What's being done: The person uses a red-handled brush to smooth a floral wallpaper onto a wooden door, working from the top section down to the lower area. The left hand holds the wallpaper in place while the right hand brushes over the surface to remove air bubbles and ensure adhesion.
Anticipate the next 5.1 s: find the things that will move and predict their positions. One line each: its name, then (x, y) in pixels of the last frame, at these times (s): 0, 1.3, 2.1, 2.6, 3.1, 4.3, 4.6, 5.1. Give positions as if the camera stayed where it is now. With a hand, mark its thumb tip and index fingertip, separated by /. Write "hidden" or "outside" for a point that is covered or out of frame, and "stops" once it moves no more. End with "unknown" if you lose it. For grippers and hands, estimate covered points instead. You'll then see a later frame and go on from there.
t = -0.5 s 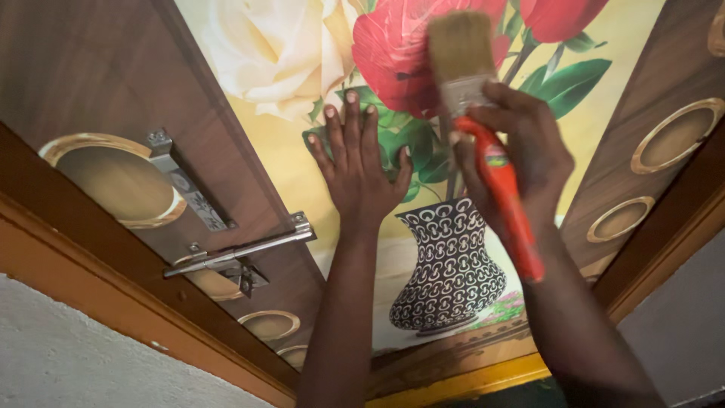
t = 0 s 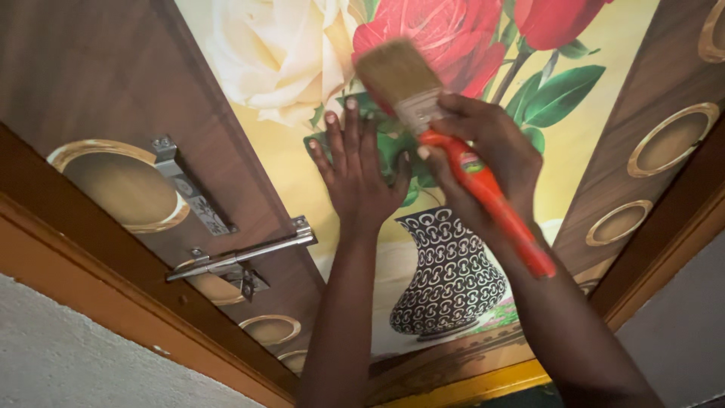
red-handled paintbrush: (455, 155) (451, 130) (512, 99) (504, 105) (431, 144) (459, 120) (471, 107) (515, 96)
right hand: (424, 144)/(441, 118) (426, 120)/(441, 97) (483, 80)/(507, 62) (481, 96)/(502, 79) (407, 144)/(421, 117) (435, 112)/(451, 90) (445, 95)/(464, 76) (489, 87)/(509, 64)

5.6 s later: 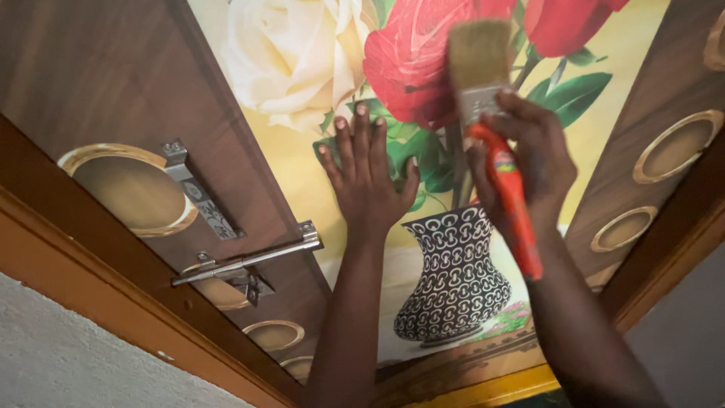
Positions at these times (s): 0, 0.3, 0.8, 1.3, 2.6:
red-handled paintbrush: (495, 147) (435, 162) (506, 202) (531, 152) (524, 208)
left hand: (408, 157)/(377, 120) (409, 159)/(375, 120) (410, 157)/(378, 119) (409, 159)/(377, 123) (412, 169)/(373, 135)
right hand: (475, 135)/(488, 119) (413, 158)/(426, 135) (488, 188)/(503, 175) (512, 145)/(529, 123) (500, 207)/(514, 183)

